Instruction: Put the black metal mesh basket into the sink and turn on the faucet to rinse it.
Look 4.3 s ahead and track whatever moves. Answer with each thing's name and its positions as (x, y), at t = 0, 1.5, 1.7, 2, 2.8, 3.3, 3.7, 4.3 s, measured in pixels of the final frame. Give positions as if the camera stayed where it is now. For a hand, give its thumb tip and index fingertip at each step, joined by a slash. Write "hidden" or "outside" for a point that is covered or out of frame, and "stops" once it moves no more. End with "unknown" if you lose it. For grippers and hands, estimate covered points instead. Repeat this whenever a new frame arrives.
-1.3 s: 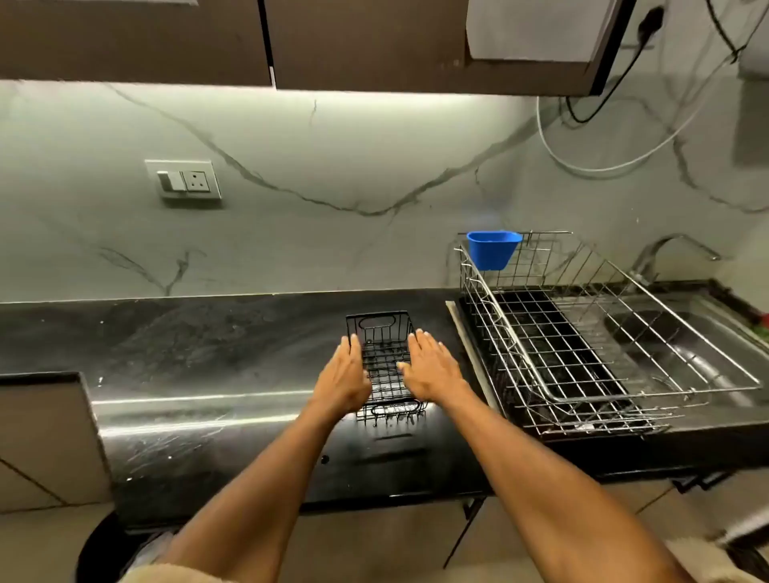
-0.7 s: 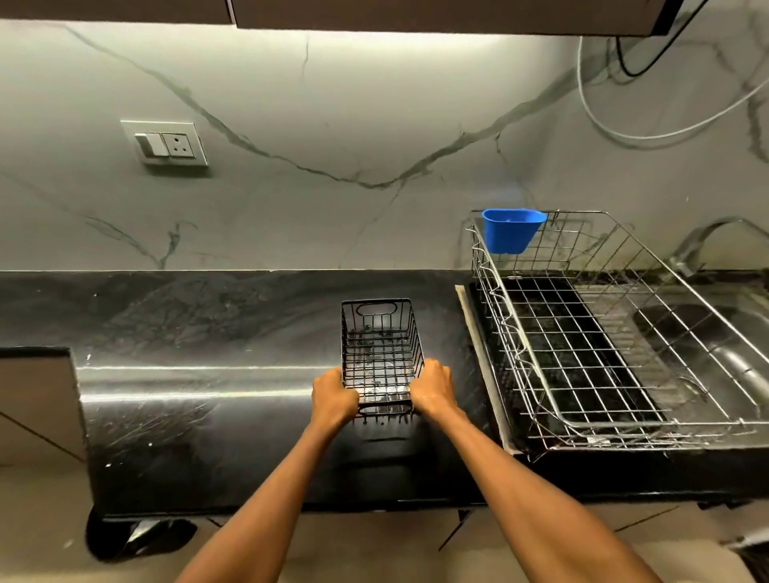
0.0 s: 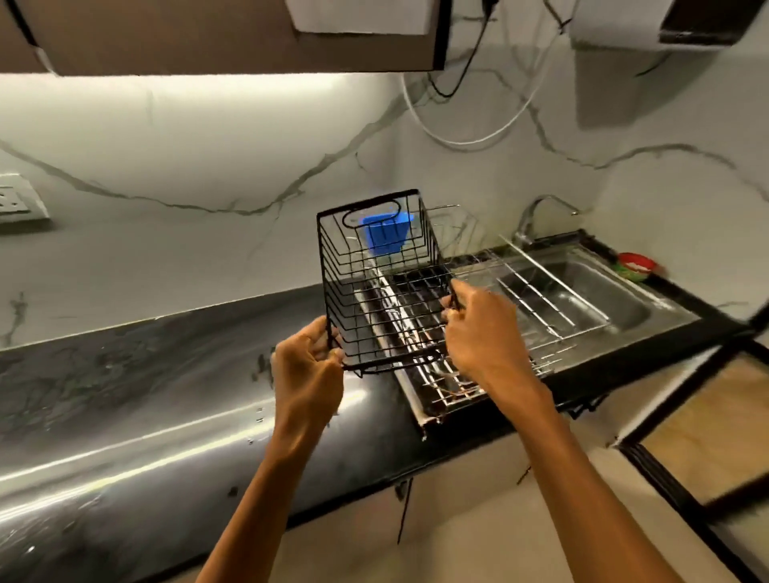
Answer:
black wire mesh basket: (383, 286) (632, 268) (608, 278) (587, 293) (572, 301) stops
left hand: (336, 356)/(350, 337) (611, 296)/(620, 292) (595, 304)/(601, 296) (582, 318)/(573, 314) (564, 321)/(563, 323) (545, 232)/(539, 237) (529, 243)/(534, 243) (542, 270)/(553, 266)
right hand: (455, 315)/(444, 296) (657, 289)/(657, 292) (629, 299)/(620, 292) (613, 311)/(605, 304) (598, 313)/(593, 309) (580, 306)/(568, 302) (567, 302)/(563, 297) (551, 283)/(549, 285)

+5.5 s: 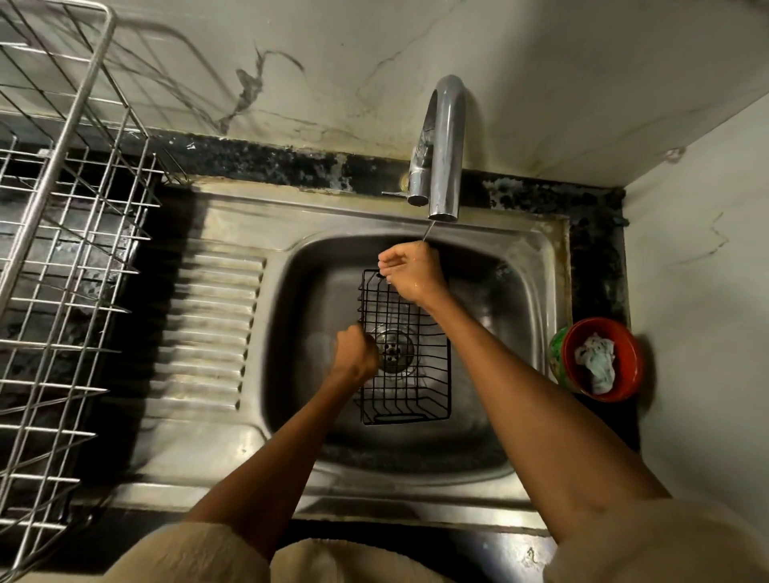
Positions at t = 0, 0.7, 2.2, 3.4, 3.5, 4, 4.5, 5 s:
black wire mesh basket: (406, 349) (409, 335) (383, 321) (385, 323) (386, 325) (375, 335) (381, 331) (376, 329)
left hand: (363, 341)/(367, 345) (363, 335)/(369, 310) (393, 327)/(370, 283) (390, 344)/(352, 300) (400, 353)/(354, 310) (385, 333)/(343, 263) (371, 332)/(351, 284) (355, 320)/(320, 286)
right hand: (393, 278)/(382, 265) (425, 269)/(404, 244) (399, 334)/(387, 260) (419, 309)/(410, 269) (420, 312)/(412, 274) (388, 312)/(361, 261) (426, 304)/(420, 256) (460, 284)/(435, 235)

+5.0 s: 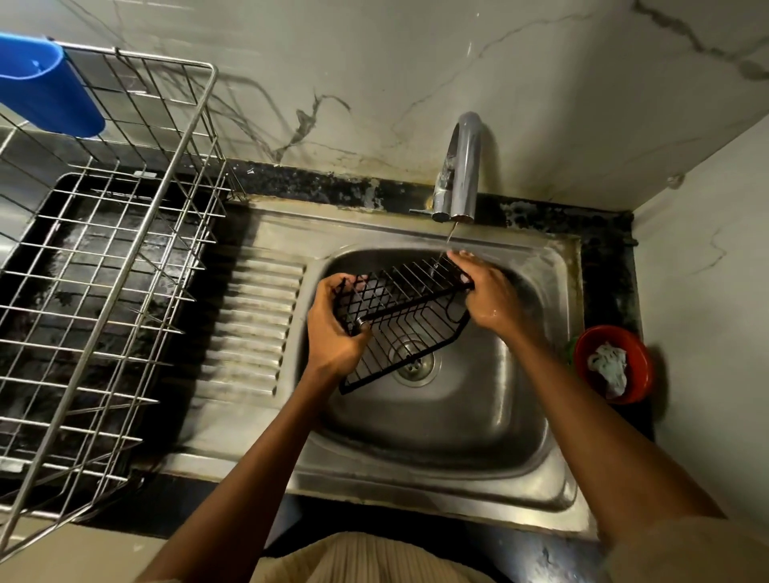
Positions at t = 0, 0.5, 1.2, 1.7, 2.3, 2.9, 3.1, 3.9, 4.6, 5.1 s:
black wire mesh basket: (402, 319) (404, 322) (408, 310) (407, 313) (407, 318) (401, 322) (398, 328) (386, 319) (405, 318) (400, 321)
left hand: (384, 310)/(355, 283) (368, 370)/(339, 314) (399, 324)/(382, 282) (387, 329)/(372, 287) (412, 309)/(387, 263) (391, 335)/(365, 284) (395, 321)/(355, 283) (370, 327)/(348, 288) (371, 359)/(340, 303) (403, 299)/(381, 261)
right hand: (478, 292)/(456, 247) (461, 259)/(431, 229) (455, 272)/(443, 236) (459, 270)/(432, 230) (427, 295)/(400, 263) (418, 302)/(410, 265) (405, 298)/(374, 258) (394, 297)/(376, 244) (445, 253)/(407, 224) (424, 259)/(394, 236)

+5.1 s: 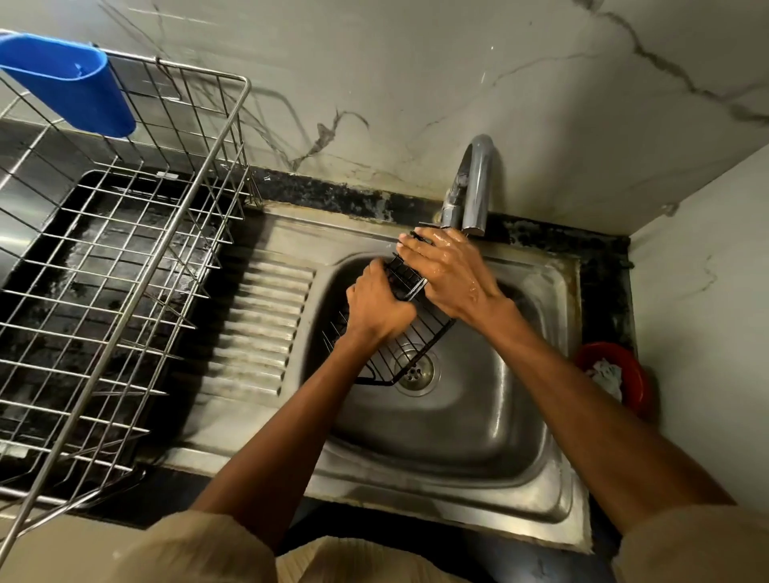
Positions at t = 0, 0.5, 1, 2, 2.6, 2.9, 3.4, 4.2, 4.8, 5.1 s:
black wire mesh basket: (406, 327) (409, 312) (407, 310) (410, 303) (401, 316) (408, 321) (409, 299) (415, 314) (409, 313) (411, 307)
left hand: (410, 306)/(390, 269) (394, 317)/(382, 282) (382, 326)/(370, 284) (370, 319)/(365, 264) (347, 337)/(342, 286) (340, 351)/(336, 316) (372, 354)/(350, 320) (396, 318)/(382, 278) (383, 318)/(368, 281) (406, 324)/(368, 290)
right hand: (432, 269)/(405, 246) (440, 274)/(441, 234) (456, 271)/(438, 236) (456, 296)/(458, 263) (469, 283)/(447, 263) (470, 257)/(447, 236) (461, 249)/(432, 220) (459, 293)/(450, 245) (458, 283)/(443, 231) (462, 276)/(439, 247)

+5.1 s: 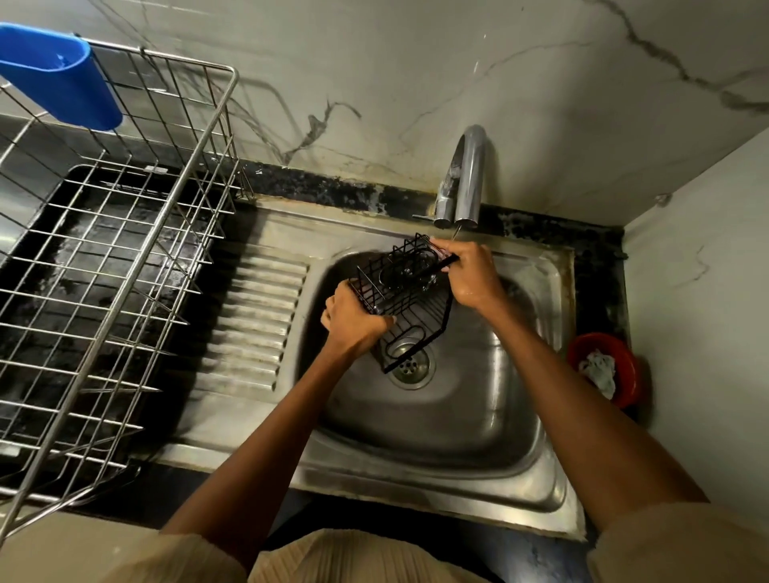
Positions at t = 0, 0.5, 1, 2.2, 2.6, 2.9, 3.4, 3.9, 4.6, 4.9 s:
black wire mesh basket: (405, 301) (405, 305) (407, 310) (407, 322) (412, 329) (412, 324) (422, 320) (430, 320) (424, 328) (413, 318)
left hand: (400, 318)/(362, 284) (408, 310)/(366, 273) (435, 321)/(376, 302) (421, 337)/(372, 304) (418, 341)/(376, 315) (423, 307)/(376, 281) (368, 308)/(378, 307) (369, 291)/(382, 307) (369, 329)/(373, 330) (356, 326)/(362, 316)
right hand: (456, 269)/(433, 240) (433, 267)/(410, 246) (442, 271)/(434, 255) (425, 289)/(411, 272) (434, 286)/(410, 280) (432, 279)/(410, 276) (439, 278)/(448, 240) (427, 282)/(434, 242) (449, 283)/(457, 231) (397, 284)/(396, 230)

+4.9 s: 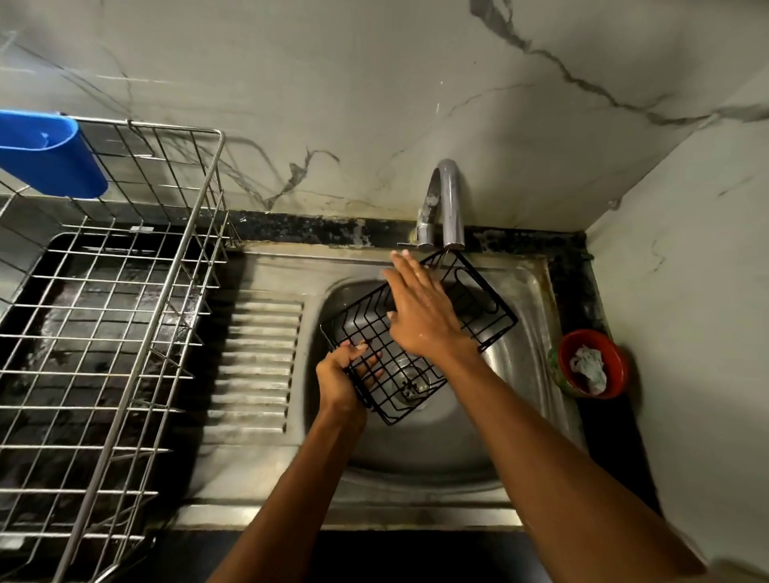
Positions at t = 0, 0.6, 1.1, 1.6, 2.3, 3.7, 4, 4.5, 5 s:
black wire mesh basket: (416, 339) (429, 341) (413, 344) (420, 353) (444, 355) (414, 347) (420, 345) (437, 350) (420, 348)
left hand: (363, 354)/(367, 344) (377, 366)/(379, 357) (365, 375)/(366, 357) (386, 411)/(376, 380) (417, 340)/(406, 331) (394, 377)/(381, 357) (369, 366)/(364, 350) (391, 349)/(383, 321) (357, 362)/(349, 329)
right hand: (395, 309)/(388, 259) (386, 331)/(368, 285) (403, 297)/(397, 253) (445, 275)/(432, 258) (402, 278)/(382, 271) (409, 287)/(398, 273) (423, 292)/(403, 286) (397, 307)/(382, 300) (441, 291)/(424, 285)

